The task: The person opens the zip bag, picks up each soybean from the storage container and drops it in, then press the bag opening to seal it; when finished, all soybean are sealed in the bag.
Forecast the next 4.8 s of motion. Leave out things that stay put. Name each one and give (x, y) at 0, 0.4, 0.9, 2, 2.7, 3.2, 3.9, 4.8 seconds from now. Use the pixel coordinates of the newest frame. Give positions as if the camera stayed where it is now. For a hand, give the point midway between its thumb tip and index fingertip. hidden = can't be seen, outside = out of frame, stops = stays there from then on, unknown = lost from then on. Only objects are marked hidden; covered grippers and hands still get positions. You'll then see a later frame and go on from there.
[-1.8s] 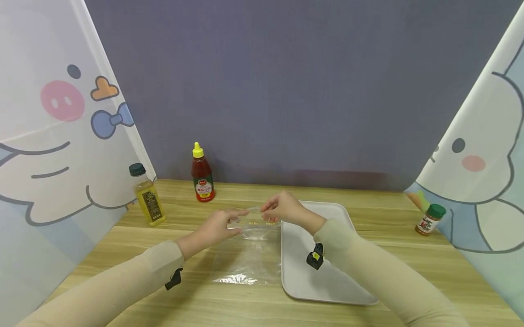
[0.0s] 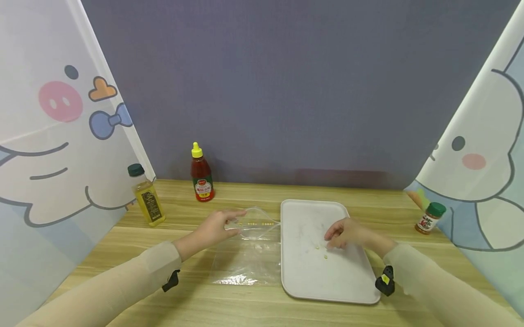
small yellow soybean: (328, 247) (327, 247) (330, 245) (296, 207) hidden hidden hidden hidden
right hand: (330, 248) (329, 252) (331, 248) (296, 210) (256, 218) (278, 213) (317, 232) (319, 254)

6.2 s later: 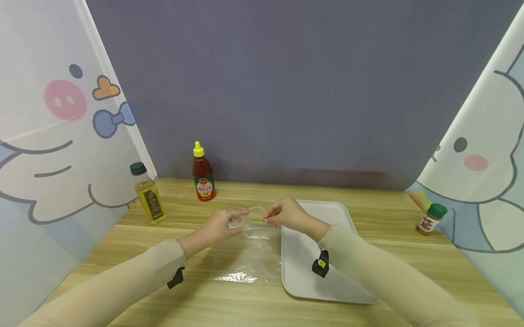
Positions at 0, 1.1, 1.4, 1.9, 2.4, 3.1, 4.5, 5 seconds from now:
small yellow soybean: (326, 256) (326, 256) (326, 256) (326, 256) (324, 257) (321, 240) (256, 210) hidden
right hand: (264, 224) (299, 219) (311, 230) (325, 258) (326, 263) (323, 247) (252, 214) (267, 211)

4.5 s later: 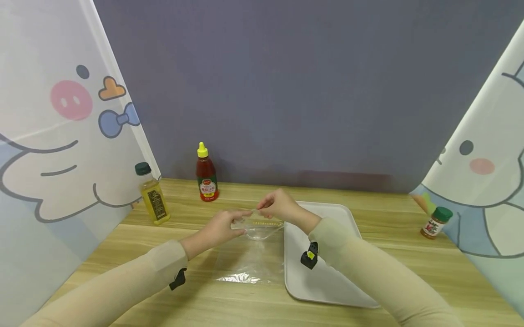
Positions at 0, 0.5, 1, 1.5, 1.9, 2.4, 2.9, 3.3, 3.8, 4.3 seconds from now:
left hand: (247, 226) (247, 226) (245, 226) (244, 224) (233, 214) (224, 213) (222, 210) (230, 205) (270, 210) (270, 218)
right hand: (256, 215) (270, 212) (281, 221) (279, 227) (279, 221) (279, 217) (278, 216) (277, 215) (276, 216) (273, 218)

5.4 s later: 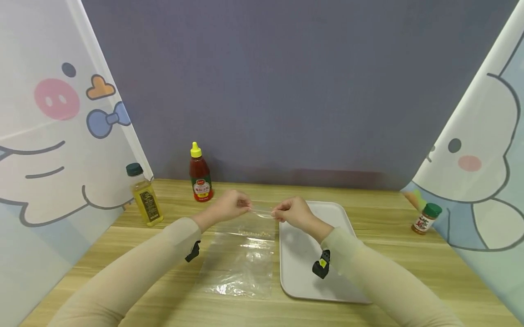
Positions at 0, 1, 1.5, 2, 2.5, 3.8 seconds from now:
clear plastic zip bag: (242, 253) (244, 251) (245, 252) (244, 249) (242, 251) (231, 256)
left hand: (249, 213) (229, 211) (220, 211) (221, 210) (221, 211) (219, 217)
right hand: (270, 218) (276, 219) (277, 219) (274, 217) (268, 211) (260, 218)

